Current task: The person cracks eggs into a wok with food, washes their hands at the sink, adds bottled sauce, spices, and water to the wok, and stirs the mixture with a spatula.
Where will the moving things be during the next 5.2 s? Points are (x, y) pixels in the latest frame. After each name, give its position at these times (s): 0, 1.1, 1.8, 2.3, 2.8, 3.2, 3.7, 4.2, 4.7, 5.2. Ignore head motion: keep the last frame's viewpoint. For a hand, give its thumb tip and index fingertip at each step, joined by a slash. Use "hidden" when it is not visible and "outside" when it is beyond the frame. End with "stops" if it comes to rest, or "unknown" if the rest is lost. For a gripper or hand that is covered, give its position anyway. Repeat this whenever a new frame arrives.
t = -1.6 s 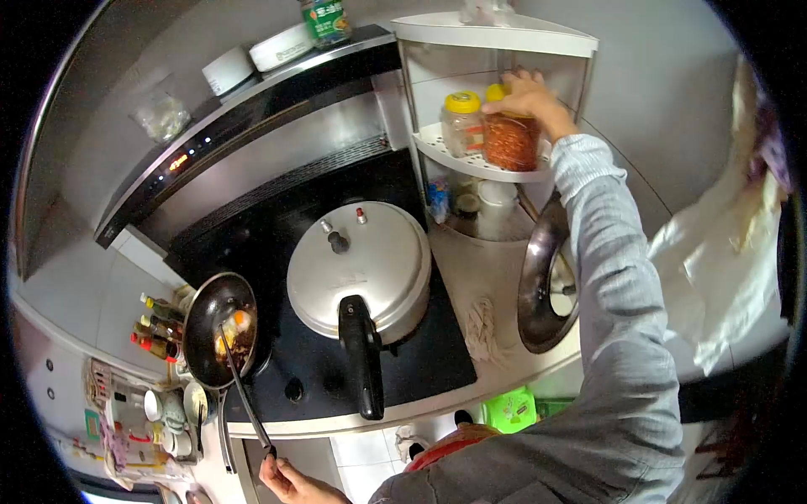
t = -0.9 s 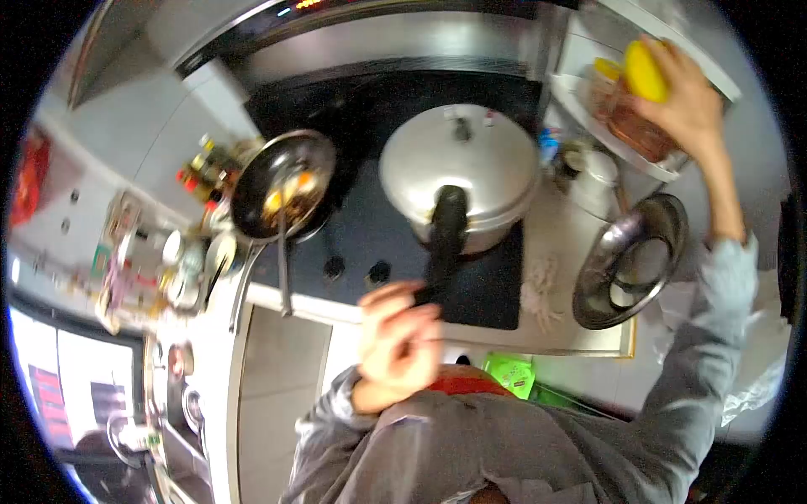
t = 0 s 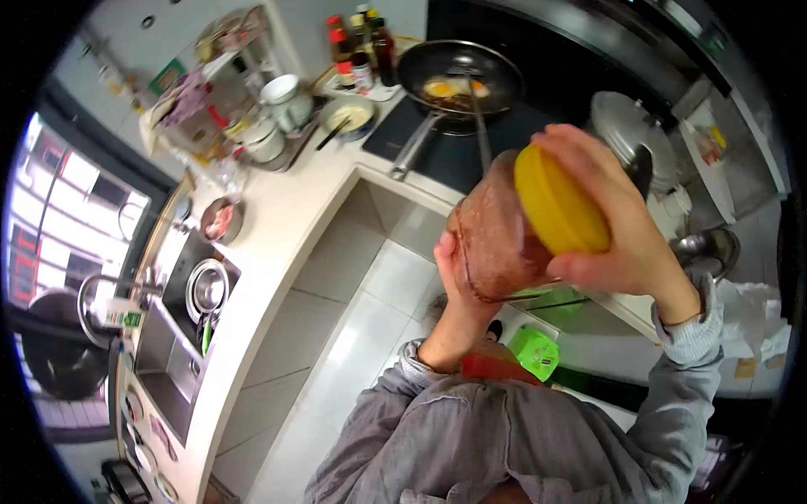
clear jar of chili flakes: (504, 234) (268, 242) (242, 248) (242, 246) (257, 221) (263, 218) (260, 215) (271, 209) (286, 183) (324, 164)
yellow jar lid: (560, 202) (292, 217) (236, 166) (291, 197) stops
small blue spoon: hidden hidden (254, 253) (254, 253) (251, 217) (257, 188) (284, 204) (297, 194) (322, 158) (364, 142)
left hand: (442, 236)/(477, 193) (244, 256)/(265, 226) (215, 252)/(236, 231) (208, 254)/(227, 234) (223, 227)/(245, 207) (226, 224)/(250, 204) (223, 228)/(246, 208) (230, 220)/(257, 202) (242, 191)/(274, 173) (278, 172)/(311, 155)
right hand: (567, 259)/(555, 144) (275, 241)/(276, 178) (213, 187)/(217, 150) (235, 198)/(238, 188) (227, 190)/(226, 185) (243, 165)/(232, 159) (262, 178)/(261, 182) (280, 167)/(276, 172) (311, 127)/(307, 132) (364, 107)/(359, 109)

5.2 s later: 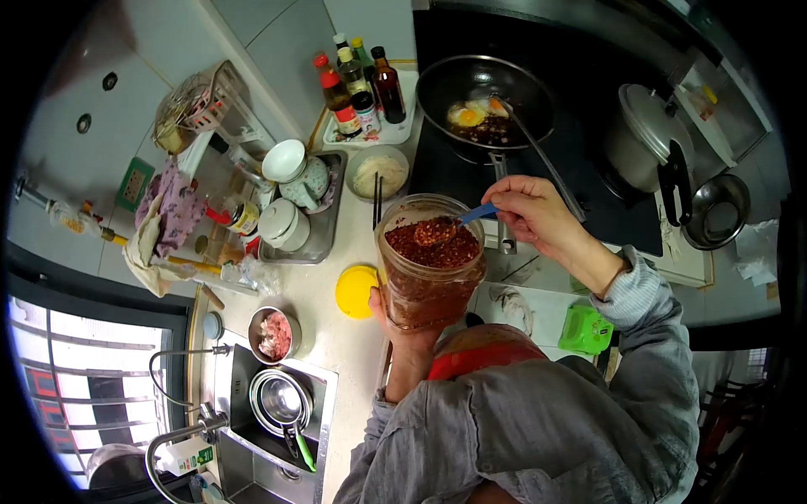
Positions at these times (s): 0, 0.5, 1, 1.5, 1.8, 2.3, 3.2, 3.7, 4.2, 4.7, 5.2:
clear jar of chili flakes: (430, 262) (467, 202) (455, 207) (455, 214) (454, 233) (421, 290) (452, 249) (465, 185) (448, 221) (382, 310) (330, 390)
small blue spoon: (462, 220) (514, 133) (502, 101) (509, 139) (469, 219) (419, 288) (494, 219) (530, 103) (503, 113) (371, 312) (332, 392)
left hand: (373, 287)/(406, 254) (414, 220)/(445, 194) (407, 226)/(433, 200) (405, 236)/(432, 207) (401, 249)/(426, 220) (367, 304)/(395, 266) (393, 265)/(428, 232) (414, 204)/(441, 181) (400, 244)/(425, 215) (342, 334)/(359, 298) (306, 409)/(316, 379)
right hand: (495, 198)/(487, 201) (547, 127)/(539, 125) (515, 116)/(510, 112) (544, 126)/(538, 124) (522, 208)/(511, 197) (470, 277)/(453, 270) (524, 198)/(518, 202) (548, 104)/(543, 103) (526, 109)/(522, 106) (402, 313)/(382, 313) (358, 328)/(334, 287)

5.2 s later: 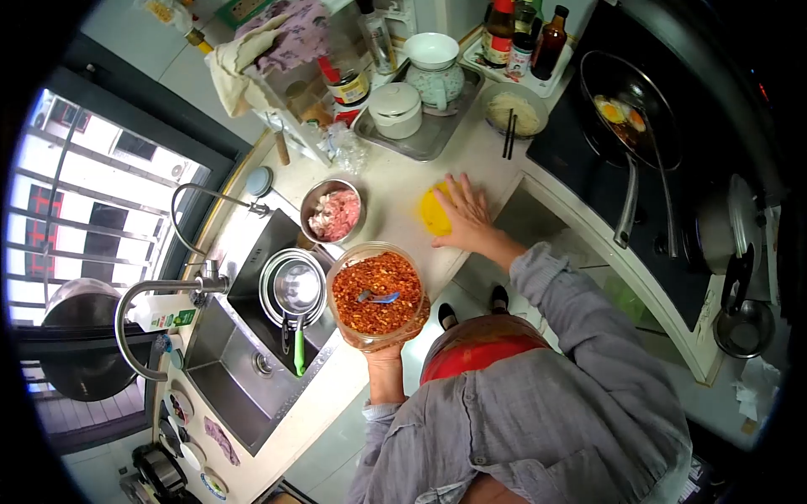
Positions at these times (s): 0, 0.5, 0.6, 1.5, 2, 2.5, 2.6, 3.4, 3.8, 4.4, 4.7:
clear jar of chili flakes: (377, 296) (419, 297) (435, 301) (678, 381) (730, 373) (748, 356) (753, 351) hidden hidden hidden hidden
yellow jar lid: (439, 209) (452, 283) (473, 289) (692, 395) (741, 389) (759, 375) hidden hidden hidden hidden hidden
left hand: (341, 306)/(367, 278) (378, 291)/(414, 257) (402, 292)/(437, 257) (680, 362)/(683, 358) (733, 355)/(735, 342) (750, 334)/(753, 336) (753, 331)/(757, 332) unknown
right hand: (438, 243)/(436, 190) (459, 339)/(433, 266) (480, 346)/(461, 279) (700, 422)/(720, 382) (751, 394)/(756, 375) unknown

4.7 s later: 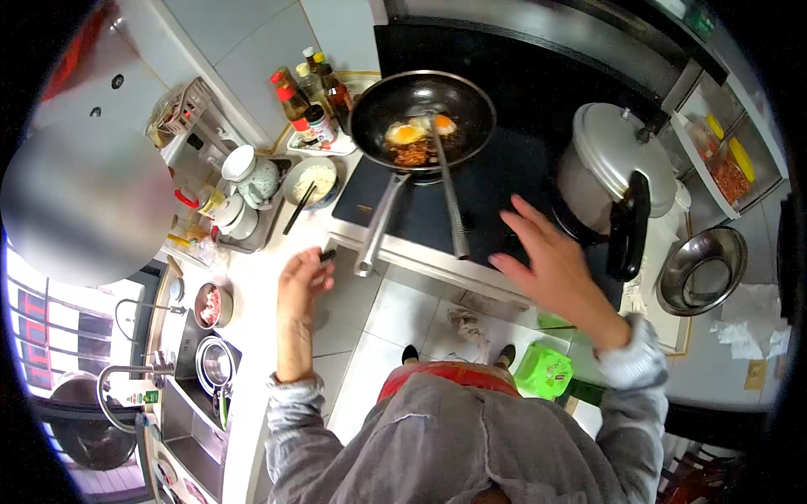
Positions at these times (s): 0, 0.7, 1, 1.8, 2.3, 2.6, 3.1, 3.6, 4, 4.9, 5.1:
long metal spatula: (448, 189) (429, 202) (463, 185) (433, 205) (397, 206) (373, 206) (431, 163) (473, 142) (473, 145) (472, 160) (472, 160)
steel saucepan with green handle: (217, 364) (217, 364) (217, 364) (213, 366) (216, 363) (212, 368) (171, 361) (241, 192) (386, 116) (361, 112) (355, 113)
left hand: (313, 255)/(318, 250) (255, 346)/(260, 344) (257, 355)/(262, 351) (212, 405)/(207, 404) (219, 399)/(221, 398) (215, 404)/(214, 406) (182, 406)/(184, 400) (199, 285)/(210, 269) (329, 151)/(340, 146) (300, 145)/(313, 141) (295, 149)/(309, 145)
right hand: (507, 258)/(518, 214) (477, 288)/(484, 248) (503, 272)/(509, 236) (454, 267)/(467, 242) (384, 272)/(406, 256) (373, 274)/(409, 247) (438, 212)/(452, 190) (495, 206)/(500, 186) (491, 218)/(498, 195) (472, 226)/(469, 227) (397, 218)/(392, 216)

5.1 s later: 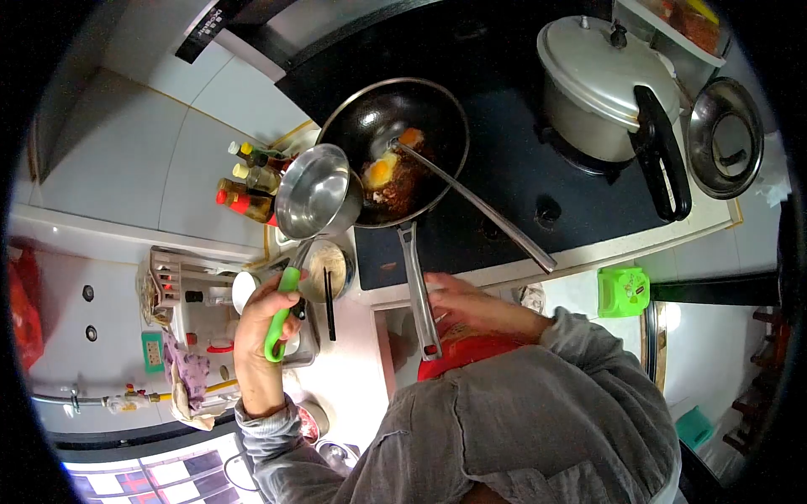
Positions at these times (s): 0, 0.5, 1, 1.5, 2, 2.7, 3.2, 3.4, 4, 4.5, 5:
long metal spatula: (469, 199) (469, 199) (469, 199) (486, 186) (526, 188) (495, 231) (497, 213) (487, 237) (517, 192) (516, 187) (449, 175)
steel saucepan with green handle: (318, 192) (320, 199) (327, 192) (332, 191) (317, 198) (307, 221) (307, 214) (308, 209) (325, 194) (330, 187) (287, 309)
left hand: (290, 298)/(299, 276) (293, 311)/(301, 286) (296, 309)/(305, 282) (295, 299)/(307, 276) (287, 317)/(296, 289) (288, 345)/(296, 316) (285, 335)/(292, 307) (283, 328)/(291, 300) (294, 308)/(304, 280) (298, 293)/(308, 268) (305, 424)/(305, 392)
right hand: (433, 290)/(425, 283) (467, 261)/(463, 251) (487, 231)/(492, 212) (522, 224)/(507, 192) (579, 243)/(564, 204) (567, 279)/(552, 242) (563, 269)/(551, 230) (565, 287)/(551, 250) (568, 257)/(557, 219) (575, 269)/(562, 220) (513, 219)/(500, 182)

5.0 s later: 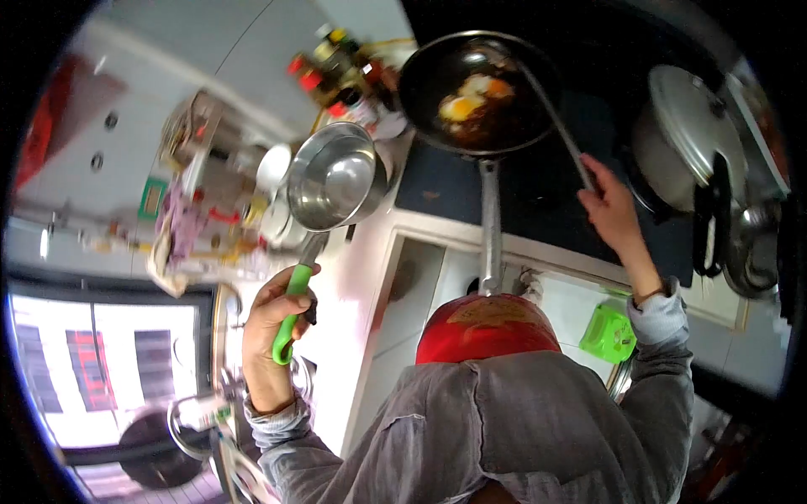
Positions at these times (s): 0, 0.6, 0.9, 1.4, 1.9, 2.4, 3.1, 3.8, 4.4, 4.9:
long metal spatula: (557, 122) (538, 122) (525, 103) (518, 103) (512, 103) (515, 108) (518, 112) (512, 110) (512, 114) (523, 113)
steel saucepan with green handle: (337, 176) (306, 304) (298, 294) stops
white ceramic lid: hidden (274, 221) (274, 221) (274, 221) (278, 220) (317, 240) (356, 262) (349, 260) stops
white ceramic spoon: hidden hidden hidden hidden hidden (272, 222) (272, 222) (276, 217) (272, 225) (302, 163)
left hand: (303, 304)/(315, 272) (325, 370)/(324, 354) (306, 353)/(312, 341) (257, 273)/(251, 269) (270, 205)/(268, 207) (301, 220)/(297, 208) (358, 259)/(360, 244) (266, 221)/(268, 222) (256, 236)/(259, 235) (269, 180)/(275, 176)
right hand: (584, 195)/(585, 158) (595, 189)/(576, 151) (576, 174)/(566, 140) (558, 174)/(556, 140) (553, 185)/(553, 147) (558, 191)/(552, 152) (561, 194)/(554, 155) (558, 193)/(549, 152) (555, 195)/(544, 154) (557, 208)/(556, 157)

